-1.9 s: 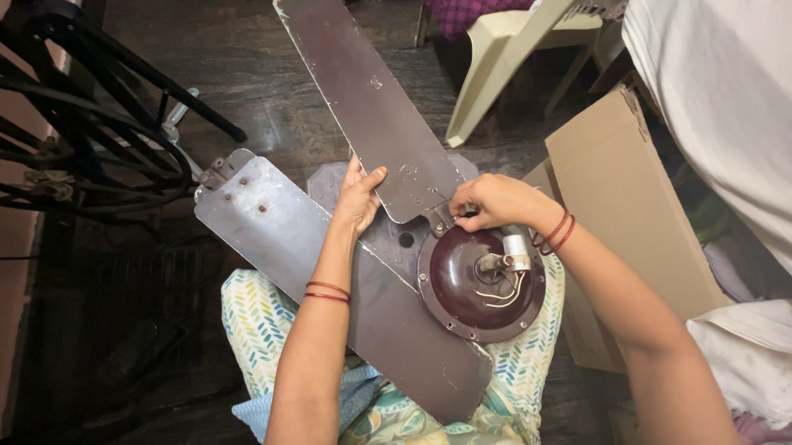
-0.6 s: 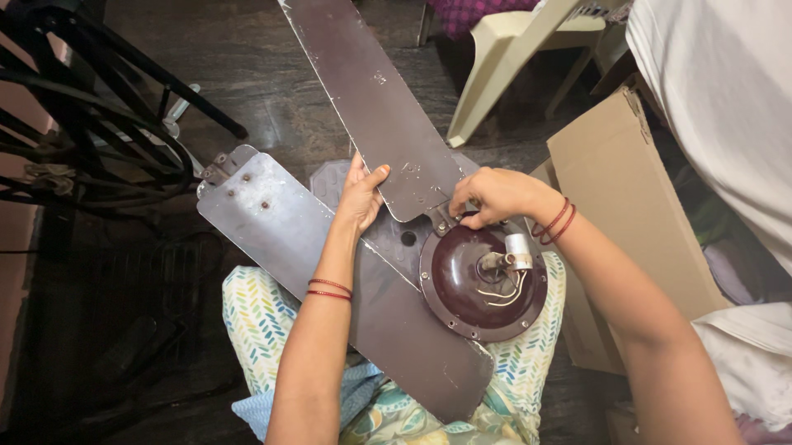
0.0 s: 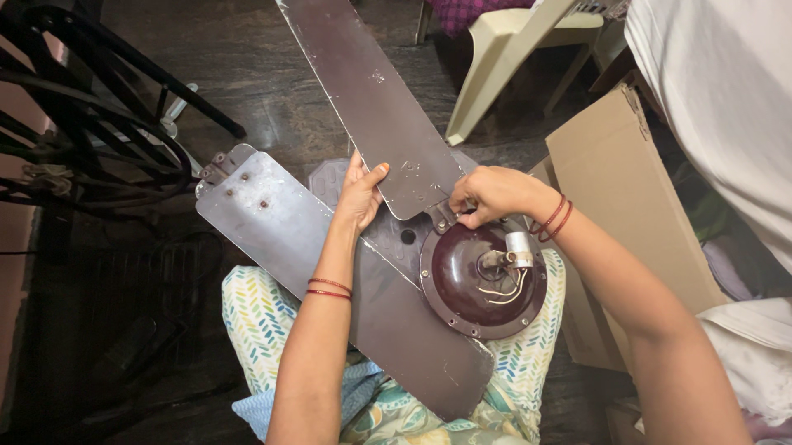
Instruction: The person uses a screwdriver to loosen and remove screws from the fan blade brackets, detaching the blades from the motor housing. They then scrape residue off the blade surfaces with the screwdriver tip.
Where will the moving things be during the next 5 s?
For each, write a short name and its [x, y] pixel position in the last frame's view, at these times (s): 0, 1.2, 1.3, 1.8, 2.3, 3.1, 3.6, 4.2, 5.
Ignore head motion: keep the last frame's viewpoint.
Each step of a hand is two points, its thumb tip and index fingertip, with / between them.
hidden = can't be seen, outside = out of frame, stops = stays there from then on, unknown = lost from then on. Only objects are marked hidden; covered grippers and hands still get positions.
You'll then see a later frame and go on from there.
yellow-handled screwdriver: hidden hidden hidden [472, 207] [484, 197] [504, 180] [523, 174] hidden hidden

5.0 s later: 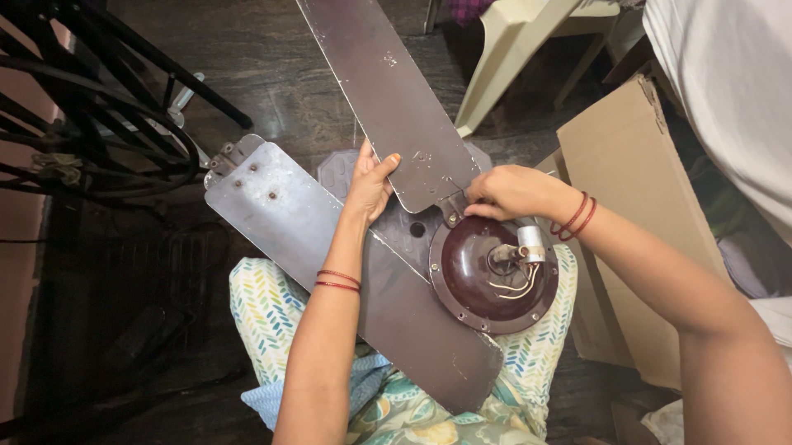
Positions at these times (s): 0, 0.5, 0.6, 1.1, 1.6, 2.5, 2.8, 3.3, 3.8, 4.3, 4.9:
yellow-handled screwdriver: hidden hidden hidden hidden hidden hidden [473, 178] [434, 179] [459, 176] hidden hidden
small metal screw: hidden [470, 208] [470, 208] [470, 209] [471, 211] [467, 208] [449, 213] [419, 222] [387, 231] stops
right hand: [468, 216]/[480, 208] [481, 214]/[470, 203] [478, 217]/[466, 201] [478, 213]/[473, 206] [479, 219]/[477, 209] [479, 211]/[468, 207] [433, 241]/[425, 234] [405, 235]/[415, 232] [409, 234]/[410, 233] [455, 234]/[450, 214] [457, 228]/[447, 218]

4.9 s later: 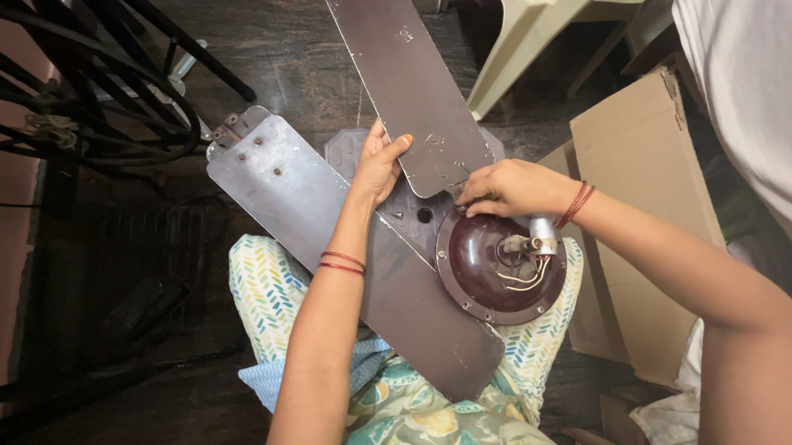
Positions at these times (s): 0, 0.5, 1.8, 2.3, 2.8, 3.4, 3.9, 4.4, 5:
brown fan blade with chipped edges: [401, 57] [401, 56] [400, 52] [405, 47] [329, 91] [326, 228] [338, 232] stops
yellow-handled screwdriver: hidden hidden hidden hidden [547, 154] hidden hidden hidden [601, 228]
small metal screw: [462, 208] [462, 207] [485, 188] [486, 191] [506, 172] [420, 188] [391, 186] stops
left hand: [409, 138]/[402, 107] [410, 138]/[402, 108] [410, 138]/[402, 106] [407, 135]/[400, 104] [360, 201]/[346, 163] [366, 309]/[349, 279] [376, 317]/[367, 295] [368, 319]/[358, 297] [354, 312]/[322, 305]
right hand: [470, 216]/[460, 205] [471, 216]/[469, 208] [493, 199]/[492, 186] [489, 199]/[492, 190] [511, 179]/[511, 172] [428, 190]/[419, 184] [406, 190]/[398, 185] [441, 173]/[442, 164] [566, 208]/[572, 209]

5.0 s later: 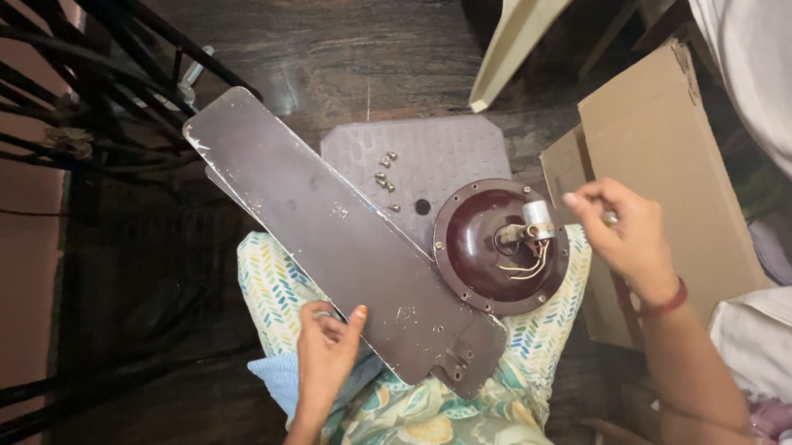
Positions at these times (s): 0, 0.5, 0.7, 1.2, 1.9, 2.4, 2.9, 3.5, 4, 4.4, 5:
brown fan blade with chipped edges: [337, 232] [334, 225] [334, 225] [334, 225] [334, 225] [324, 227] [316, 216] stops
round maroon fan motor housing: [501, 247] [500, 250] [496, 247] [463, 220] [462, 216] [462, 216] [462, 216] [458, 214] stops
yellow-handled screwdriver: [610, 218] hidden hidden hidden [554, 279] [554, 280] [567, 284] [554, 270] [541, 277] [540, 275] [532, 276]
left hand: [362, 312]/[330, 306] [454, 296]/[426, 215] [462, 308]/[437, 211] [446, 295]/[418, 182] [347, 260]/[295, 220] [334, 283]/[300, 268] [435, 294]/[395, 214] [458, 289]/[461, 170] [472, 278]/[475, 184] stops
right hand: [572, 198]/[579, 199] [563, 245]/[561, 241] [560, 244]/[555, 241] [522, 220]/[516, 223] [544, 270]/[553, 239] [566, 272]/[575, 250] [597, 284]/[604, 276] [553, 263]/[575, 252] [531, 270]/[561, 269] [531, 270]/[561, 267] [523, 272]/[551, 264]

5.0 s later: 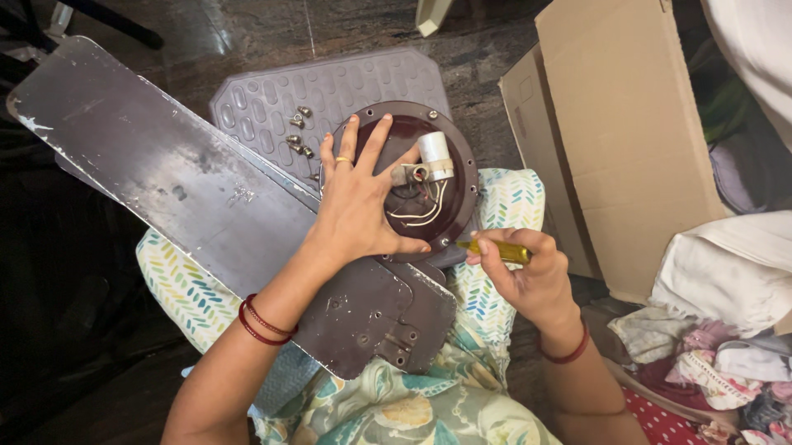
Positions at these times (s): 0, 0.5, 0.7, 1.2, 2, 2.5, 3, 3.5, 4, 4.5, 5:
yellow-handled screwdriver: [493, 250] [494, 243] [497, 243] [465, 239] [463, 242] [465, 241] [472, 237] [478, 234] [468, 233] [501, 231] [469, 238]
right hand: [483, 245]/[513, 235] [483, 239]/[511, 228] [502, 234]/[515, 233] [540, 223]/[514, 253] [531, 231]/[515, 259] [526, 234]/[516, 261] [484, 263]/[495, 277] [566, 207]/[547, 232] [515, 201]/[497, 224] [572, 227]/[534, 217] [550, 212]/[521, 243]

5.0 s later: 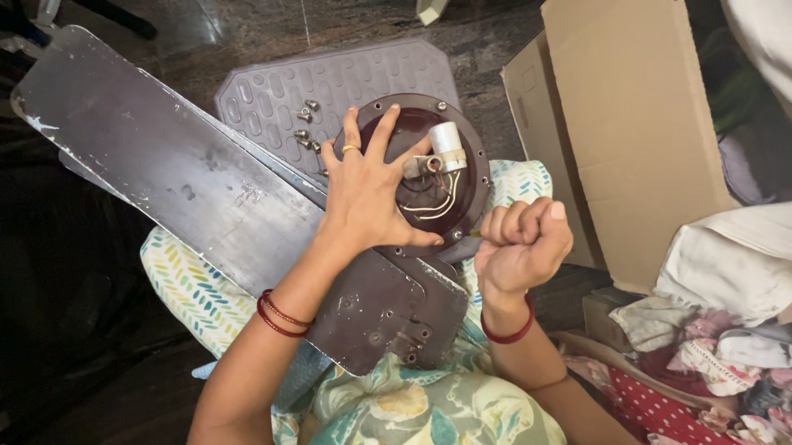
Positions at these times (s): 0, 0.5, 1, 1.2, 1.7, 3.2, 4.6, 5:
yellow-handled screwdriver: [480, 234] [473, 237] [476, 239] [509, 251] [509, 246] [521, 226] [552, 242] [563, 219]
right hand: [563, 206]/[533, 238] [548, 229]/[525, 258] [558, 239]/[531, 260] [563, 259]/[530, 255] [580, 252]/[528, 256] [556, 205]/[539, 234] [555, 235]/[553, 231] [577, 219]/[568, 207]

